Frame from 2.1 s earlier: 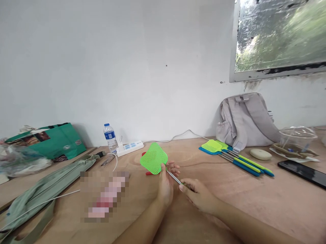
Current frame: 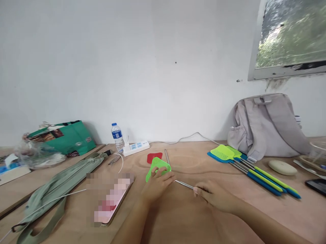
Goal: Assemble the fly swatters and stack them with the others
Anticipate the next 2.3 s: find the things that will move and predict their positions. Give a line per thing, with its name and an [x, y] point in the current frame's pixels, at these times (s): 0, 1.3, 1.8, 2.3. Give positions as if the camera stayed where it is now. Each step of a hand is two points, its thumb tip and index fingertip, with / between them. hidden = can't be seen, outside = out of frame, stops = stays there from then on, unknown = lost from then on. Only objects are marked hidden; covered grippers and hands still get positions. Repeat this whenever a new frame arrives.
left hand: [171, 182]/[175, 180] [161, 178]/[165, 177] [171, 180]/[175, 175] [172, 179]/[174, 177]
right hand: [195, 188]/[197, 201] [226, 183]/[221, 184] [225, 185]/[219, 182] [216, 190]/[214, 193]

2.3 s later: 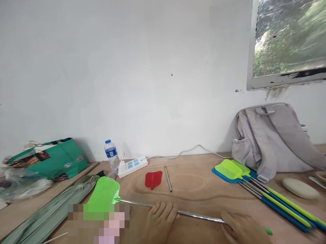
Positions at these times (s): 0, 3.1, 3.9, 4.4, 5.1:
green fly swatter: [179, 212] [215, 196] [213, 203] [200, 202] [189, 212]
left hand: [176, 216]/[177, 211] [135, 190]/[134, 183] [124, 194]/[124, 191] [137, 196]/[136, 195] [140, 201]/[141, 198]
right hand: [230, 224]/[227, 228] [283, 195]/[290, 198] [297, 201]/[320, 214] [264, 201]/[280, 211] [239, 219]/[251, 227]

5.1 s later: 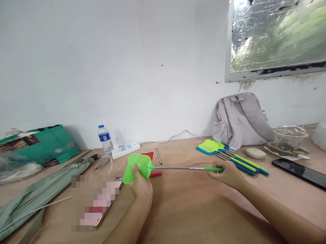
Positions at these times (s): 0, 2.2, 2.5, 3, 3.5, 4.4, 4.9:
green fly swatter: [173, 168] hidden [227, 151] [230, 153] stops
red handle grip: [155, 174] [155, 174] [155, 174] [156, 175] [157, 174] [166, 173] [164, 170]
telescopic metal rod: [158, 156] [158, 156] [158, 156] [158, 156] [167, 158] [181, 154] [181, 155]
left hand: [134, 167]/[134, 166] [142, 164]/[143, 163] [145, 168]/[147, 165] [151, 174]/[156, 170] [153, 177]/[160, 173] [164, 178]/[168, 173] [162, 174]/[167, 171]

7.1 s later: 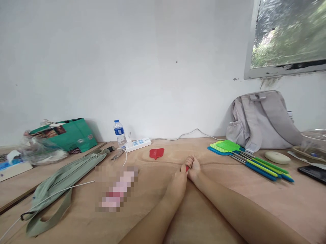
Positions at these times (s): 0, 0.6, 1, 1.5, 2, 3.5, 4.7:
red fly swatter head: [156, 153] [156, 153] [157, 152] [162, 154] [178, 159] [180, 162] [177, 165]
red handle grip: [187, 169] [179, 163] [192, 164] [216, 172] [216, 177] [216, 175] [223, 174]
telescopic metal rod: hidden [188, 154] [198, 148] [203, 158] [198, 166] [197, 168] [201, 170]
left hand: [186, 173]/[185, 173] [176, 161]/[174, 161] [161, 160]/[153, 152] [166, 163]/[163, 156] [174, 167]/[175, 158] [177, 168]/[181, 163] [174, 162]/[172, 160]

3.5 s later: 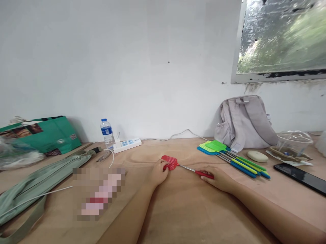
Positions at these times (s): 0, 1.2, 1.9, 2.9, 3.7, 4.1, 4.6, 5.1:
red fly swatter head: [170, 163] [166, 166] [168, 172] [164, 165] [156, 165] [148, 162] [137, 160] [141, 164]
red handle grip: [204, 175] [210, 174] [212, 177] [201, 174] [200, 176] [206, 170] [226, 161] [242, 176]
telescopic metal rod: [187, 168] [190, 170] [193, 176] [189, 170] [184, 172] [183, 167] [186, 162] [190, 169]
left hand: [167, 169]/[171, 164] [164, 163]/[162, 161] [174, 175]/[173, 170] [178, 172]/[180, 168] [173, 171]/[174, 174] [166, 167]/[167, 169] [153, 164]/[157, 167] [173, 169]/[173, 169]
right hand: [202, 178]/[195, 172] [207, 176]/[201, 172] [205, 181]/[202, 179] [199, 175]/[199, 176] [194, 175]/[196, 180] [201, 169]/[200, 172] [218, 161]/[218, 164] [204, 173]/[204, 176]

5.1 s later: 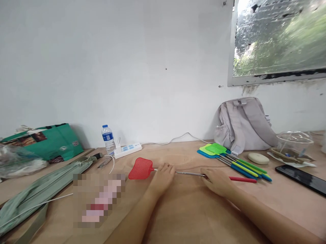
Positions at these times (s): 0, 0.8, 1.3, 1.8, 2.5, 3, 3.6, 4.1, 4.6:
red fly swatter head: [141, 169] [133, 169] [120, 171] [120, 173] [111, 167] [117, 157] [123, 157] [125, 163] [125, 166]
red handle grip: [243, 180] [240, 176] [262, 164] [272, 162] [240, 163] [245, 163] [259, 163] [267, 163] [266, 163]
telescopic metal rod: [190, 174] [190, 172] [193, 167] [197, 167] [181, 166] [185, 161] [194, 160] [197, 164] [197, 163]
left hand: [173, 174]/[173, 173] [169, 174]/[173, 175] [157, 172]/[161, 172] [158, 171]/[159, 173] [147, 167]/[147, 169] [150, 164]/[150, 160] [127, 159]/[133, 158] [122, 163]/[114, 160] [123, 164]/[120, 160]
right hand: [204, 177]/[205, 180] [207, 175]/[208, 179] [224, 166]/[225, 168] [234, 164]/[237, 167] [236, 165]/[238, 166] [240, 163]/[242, 164] [246, 161]/[258, 168] [261, 163]/[270, 169] [259, 163]/[268, 170]

